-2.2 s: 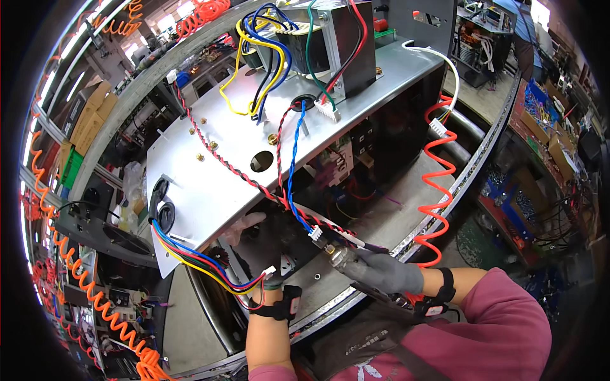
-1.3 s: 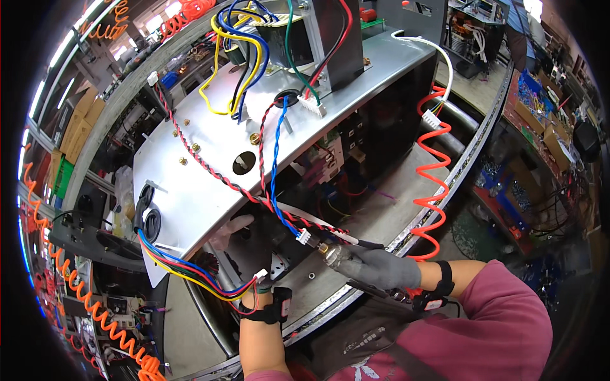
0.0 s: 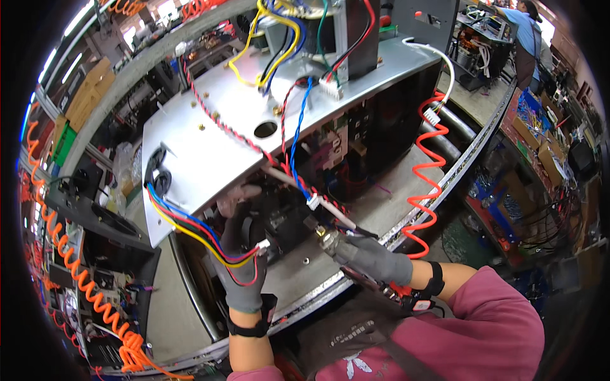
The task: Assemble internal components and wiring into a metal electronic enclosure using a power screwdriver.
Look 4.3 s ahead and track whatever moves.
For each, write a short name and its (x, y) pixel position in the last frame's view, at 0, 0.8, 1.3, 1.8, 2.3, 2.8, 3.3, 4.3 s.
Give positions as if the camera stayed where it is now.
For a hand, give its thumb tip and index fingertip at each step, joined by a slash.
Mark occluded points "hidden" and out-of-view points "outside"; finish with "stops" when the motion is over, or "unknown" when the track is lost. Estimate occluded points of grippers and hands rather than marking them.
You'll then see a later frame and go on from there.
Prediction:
left hand: (259, 231)/(248, 214) (309, 263)/(302, 253) (247, 201)/(247, 194) (263, 198)/(248, 194) (257, 198)/(253, 192) (277, 204)/(271, 192) (291, 205)/(274, 185) (280, 191)/(269, 167)
right hand: (340, 264)/(326, 249) (337, 244)/(335, 256) (336, 250)/(330, 255) (336, 252)/(327, 256) (335, 255)/(324, 249) (335, 270)/(324, 250) (331, 269)/(333, 265) (333, 261)/(337, 265)

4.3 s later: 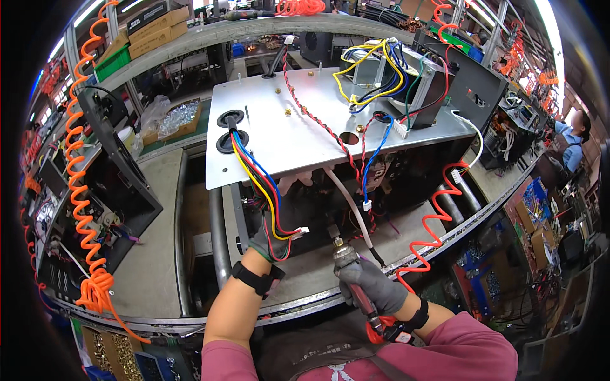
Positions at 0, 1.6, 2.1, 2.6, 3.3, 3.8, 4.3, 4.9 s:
left hand: (318, 196)/(316, 172) (313, 197)/(313, 185) (319, 203)/(326, 182) (315, 209)/(314, 176) (322, 205)/(314, 174) (320, 202)/(304, 181) (323, 208)/(308, 186) (308, 180)/(298, 177)
right hand: (339, 273)/(340, 279) (339, 274)/(332, 259) (337, 274)/(335, 266) (342, 272)/(345, 273) (343, 274)/(347, 270) (343, 274)/(349, 272) (341, 277)/(344, 271) (335, 276)/(333, 269)

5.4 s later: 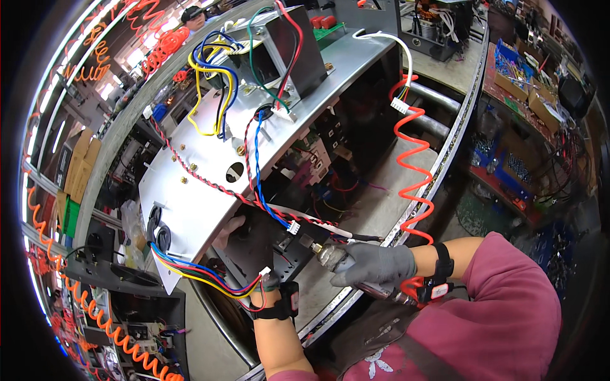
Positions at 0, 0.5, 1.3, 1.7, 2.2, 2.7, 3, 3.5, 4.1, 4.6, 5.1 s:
left hand: (255, 211)/(241, 212) (253, 218)/(242, 219) (262, 214)/(242, 220) (258, 213)/(247, 205) (253, 213)/(247, 208) (245, 236)/(218, 226) (199, 231)/(217, 204) (192, 245)/(219, 210) (207, 240)/(217, 221) (215, 241)/(219, 218) (204, 243)/(214, 222)
right hand: (333, 280)/(324, 265) (333, 288)/(325, 274) (332, 283)/(341, 278) (331, 289)/(335, 275) (332, 285)/(335, 273) (329, 285)/(334, 267) (335, 285)/(342, 273) (338, 282)/(345, 274) (337, 286)/(341, 272) (337, 283)/(342, 268) (337, 285)/(340, 265)

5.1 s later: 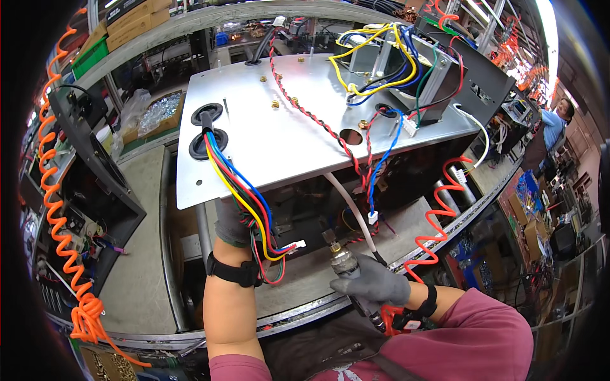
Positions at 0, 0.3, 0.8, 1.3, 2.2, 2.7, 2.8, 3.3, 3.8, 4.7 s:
pneumatic screwdriver: (355, 284) (360, 288) (430, 242) (409, 239) (406, 247) (406, 247) (406, 247) (406, 247) (406, 247) hidden
metal electronics chassis with wiring: (326, 150) (328, 149) (326, 150) (331, 137) (337, 136) (310, 141) (312, 142) (306, 165) (293, 139) (294, 180)
left hand: (225, 176)/(247, 163) (227, 161)/(264, 149) (237, 163)/(258, 148) (259, 152)/(256, 137) (234, 215)/(230, 216) (218, 216)/(215, 213) (217, 221)/(218, 219) (246, 276)/(244, 272) (277, 268)/(260, 259) (236, 285)/(228, 276)
right hand: (333, 288)/(337, 271) (335, 290)/(334, 269) (426, 255)/(414, 235) (413, 242)/(401, 225) (434, 117)/(427, 126) (426, 118)/(412, 122) (425, 117)/(415, 121) (426, 114)/(426, 127) (384, 77)/(378, 92) (394, 232)/(382, 220)

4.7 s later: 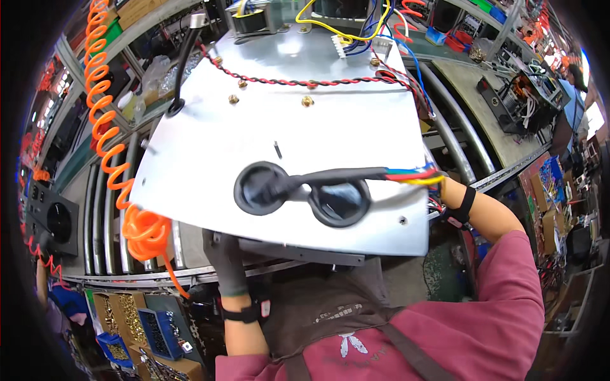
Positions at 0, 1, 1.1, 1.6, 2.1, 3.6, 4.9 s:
pneumatic screwdriver: hidden (563, 215) (575, 192) (240, 82) (208, 101) stops
metal electronics chassis with wiring: (291, 129) (305, 113) (313, 117) (284, 169) (255, 197) (243, 180) (409, 133)
left hand: (227, 226)/(222, 218) (242, 232)/(238, 233) (252, 244)/(248, 246) (241, 281)/(241, 280) (232, 284)/(226, 274) (173, 307)/(154, 311) (374, 265)/(365, 256)
right hand: (393, 189)/(382, 175) (542, 210)/(546, 182) (549, 184)/(552, 146) (290, 104)/(270, 86) (444, 199)/(444, 189) (316, 278)/(309, 268) (554, 253)/(558, 254)

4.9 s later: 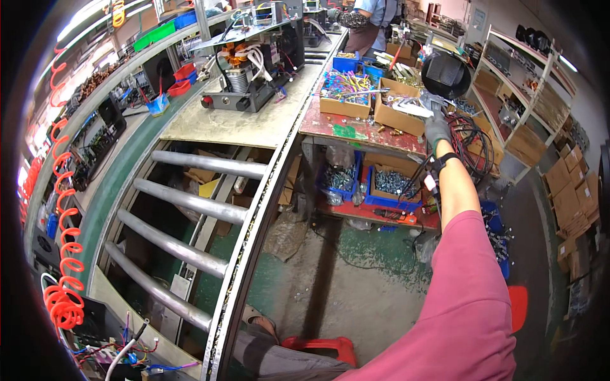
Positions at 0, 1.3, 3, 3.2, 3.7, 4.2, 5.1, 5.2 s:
L-shaped flat metal bar: (415, 109) (264, 303) outside outside outside outside outside outside
left hand: outside (247, 290)/(259, 273) outside outside unknown
right hand: (428, 118)/(433, 111) (329, 276)/(316, 266) outside/(181, 380) (177, 368)/(171, 363) outside outside outside outside

